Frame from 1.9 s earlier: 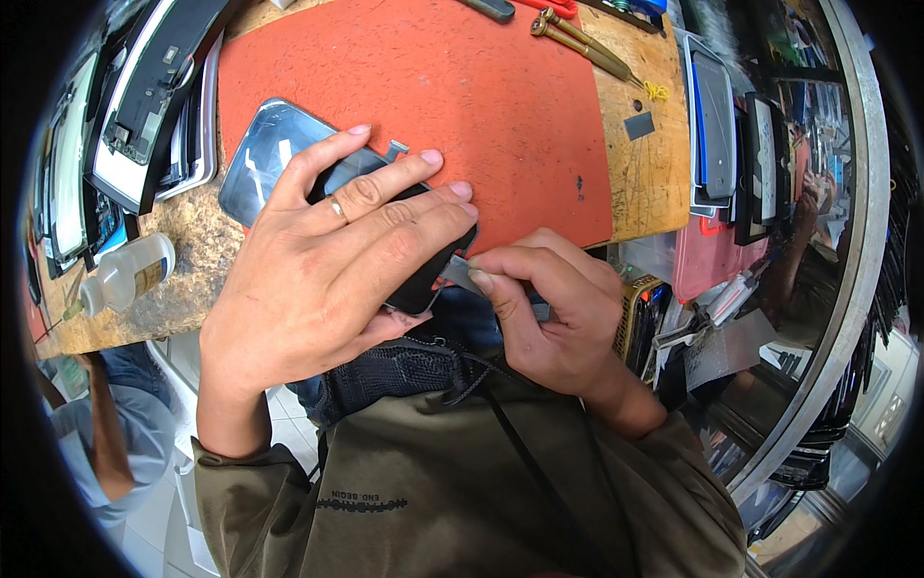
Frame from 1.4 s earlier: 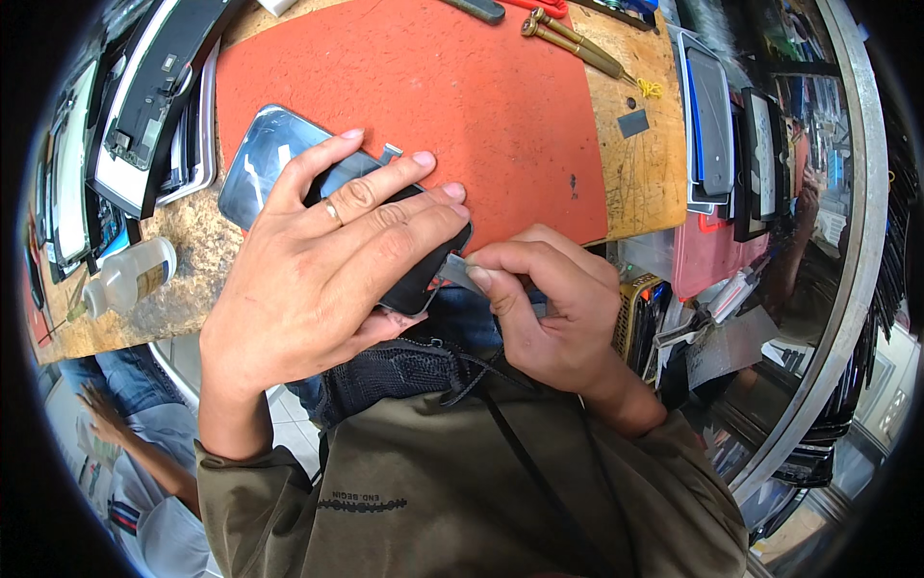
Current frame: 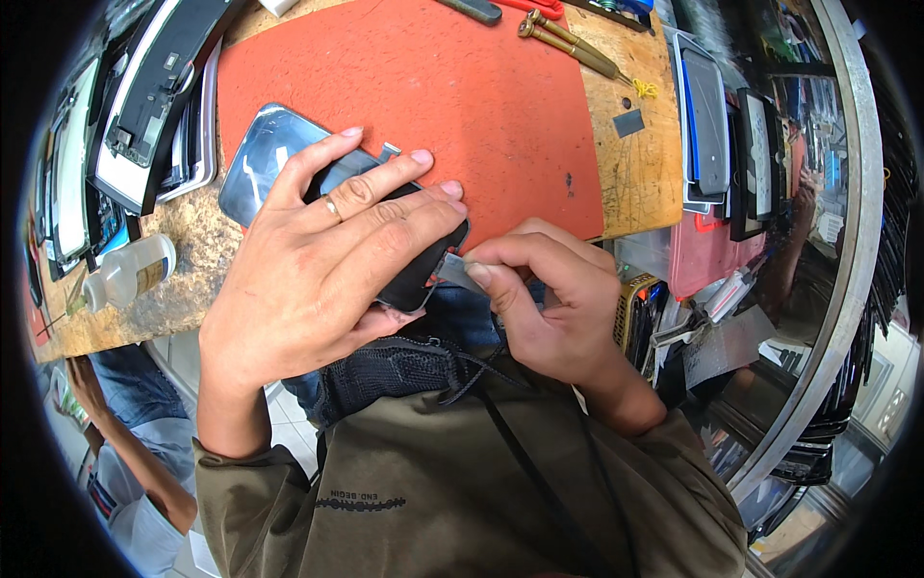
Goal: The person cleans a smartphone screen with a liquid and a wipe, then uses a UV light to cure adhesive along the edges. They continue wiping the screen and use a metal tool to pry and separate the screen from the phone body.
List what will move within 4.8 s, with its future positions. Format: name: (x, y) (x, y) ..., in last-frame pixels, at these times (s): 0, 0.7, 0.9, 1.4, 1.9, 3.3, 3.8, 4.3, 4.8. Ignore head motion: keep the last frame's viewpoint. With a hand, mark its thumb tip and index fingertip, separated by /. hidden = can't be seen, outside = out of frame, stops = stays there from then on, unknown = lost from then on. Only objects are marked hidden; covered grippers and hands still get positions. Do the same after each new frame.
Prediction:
thin silver metal blade: (456, 269) (456, 266) (457, 268) (463, 261) (461, 263) (503, 274) (556, 233) (584, 122) (601, 38)
left hand: (406, 310)/(439, 214) (412, 314)/(437, 215) (409, 310)/(437, 212) (411, 312)/(441, 216) (410, 312)/(440, 217) (413, 319)/(431, 214) (389, 307)/(428, 211) (377, 297)/(411, 202) (398, 310)/(402, 195)
right hand: (475, 270)/(474, 259) (476, 265)/(477, 256) (474, 267)/(475, 259) (481, 263)/(481, 251) (479, 265)/(482, 252) (513, 275)/(504, 250) (560, 264)/(545, 220) (591, 133)/(586, 120) (624, 129)/(625, 117)

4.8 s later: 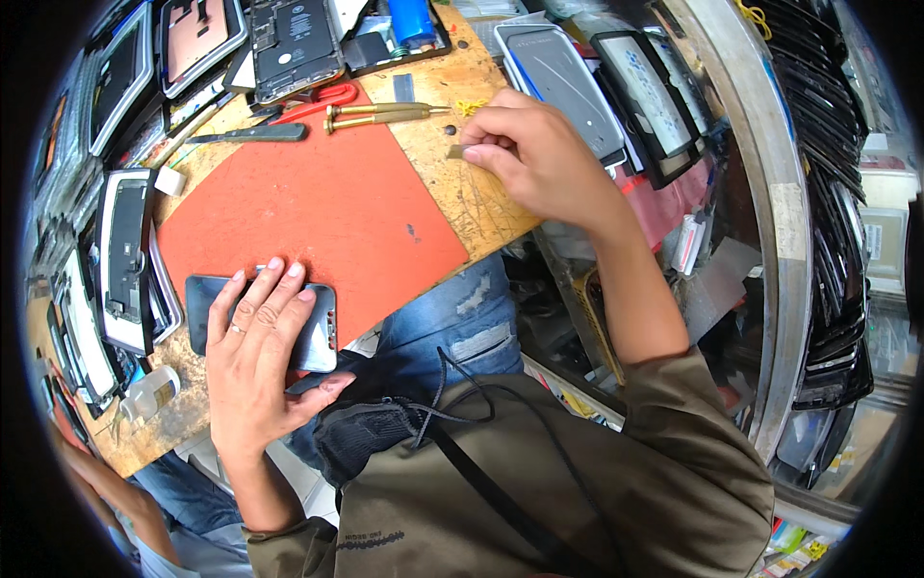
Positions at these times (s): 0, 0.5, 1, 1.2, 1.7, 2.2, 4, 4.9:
black smartphone screen: (261, 321) (267, 321) (269, 322) (268, 321) (273, 331) (275, 336) hidden (275, 335)
small dark gray metal blade: (458, 152) (364, 314) (359, 314) (364, 313) (389, 325) (377, 335) (369, 339) (367, 346)
left hand: (344, 377)/(303, 292) (345, 372)/(321, 287) (349, 376)/(322, 291) (350, 375)/(322, 292) (354, 390)/(335, 323) (350, 389)/(341, 326) unknown
right hand: (473, 149)/(471, 138) (381, 321)/(368, 303) (382, 323)/(370, 311) (389, 316)/(379, 306) (399, 332)/(392, 317) (390, 338)/(382, 325) (386, 339)/(375, 326) (387, 344)/(372, 335)

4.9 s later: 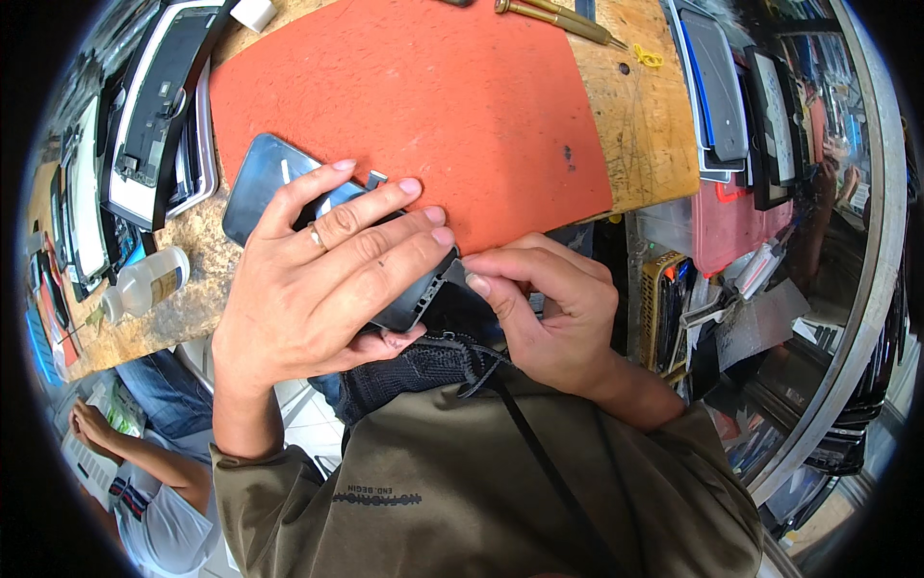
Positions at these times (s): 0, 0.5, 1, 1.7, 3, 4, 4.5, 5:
black smartphone screen: (339, 233) (340, 230) (339, 230) (337, 208) stops
small dark gray metal blade: (456, 273) (458, 280) (444, 293) (530, 196) (449, 216) (450, 221) stops
left hand: (419, 323)/(433, 237) (420, 323)/(431, 236) (421, 320)/(434, 235) (444, 306)/(415, 169) (417, 266)/(433, 248) stops
right hand: (476, 276)/(467, 262) (471, 288)/(461, 275) (468, 291)/(458, 277) (549, 205)/(545, 186) (472, 224)/(466, 201) (470, 224)/(468, 203) (470, 226)/(465, 210) (472, 230)/(467, 214)

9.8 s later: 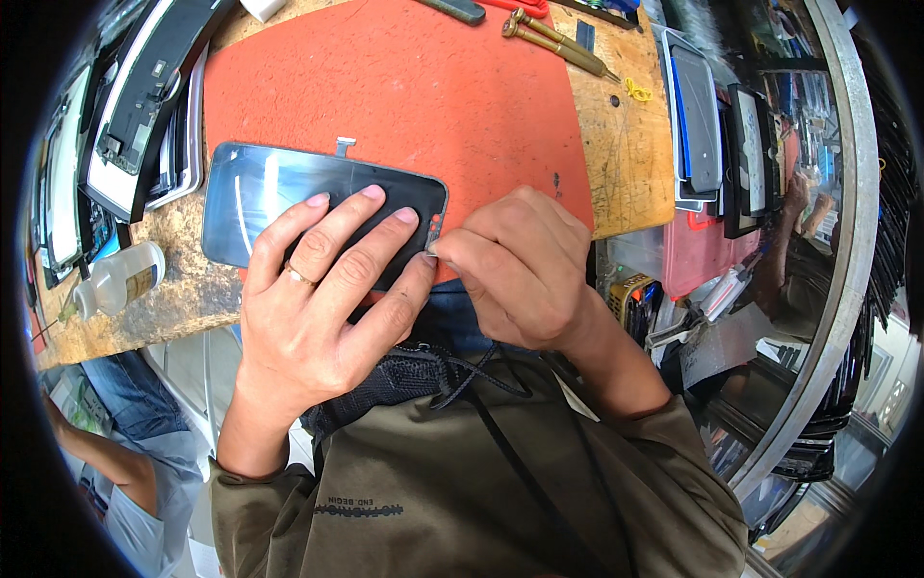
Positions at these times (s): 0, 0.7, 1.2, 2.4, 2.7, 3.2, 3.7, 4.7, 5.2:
small dark gray metal blade: (430, 253) (431, 251) (433, 249) (448, 243) (561, 180) (555, 165) (553, 160) (566, 126) (589, 97)
left hand: (400, 284)/(414, 269) (401, 281)/(415, 269) (400, 284)/(415, 268) (399, 282)/(408, 271) (408, 304)/(393, 252) (424, 426)/(404, 395) (429, 419)/(394, 353) (348, 373)/(324, 372) outside/(536, 577)
right hand: (451, 261)/(449, 241) (451, 260)/(450, 240) (451, 259)/(449, 237) (456, 253)/(457, 233) (561, 192)/(568, 173) (559, 178)/(565, 158) (556, 175)/(563, 154) (579, 144)/(587, 120) (398, 287)/(392, 143)

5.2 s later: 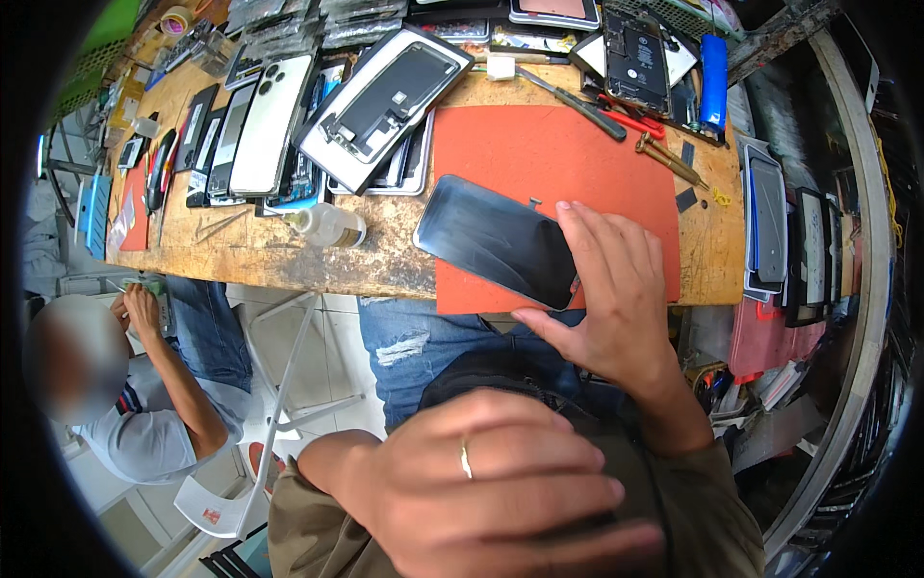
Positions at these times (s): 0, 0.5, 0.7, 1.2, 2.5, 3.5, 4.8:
black smartphone screen: (500, 243) (505, 243) (504, 243) (547, 227) stops
clear needle-tip bottle: (331, 225) (331, 225) (331, 225) (329, 231) (399, 311) (259, 256) (270, 255)
small white sponge wipe: (501, 65) (501, 65) (501, 65) (501, 65) (502, 220) (466, 226) (463, 214)
left hand: (573, 523)/(604, 504) (401, 316)/(403, 303) (399, 292)/(395, 272) (367, 241)/(289, 204) (422, 340)/(393, 299) (258, 286)/(239, 252) (277, 287)/(246, 256)
right hand: (531, 314)/(559, 210) (545, 319)/(566, 230) (546, 317)/(569, 231) (596, 296)/(631, 228) (519, 251)/(518, 227) (502, 251)/(496, 238) (498, 232)/(492, 222)

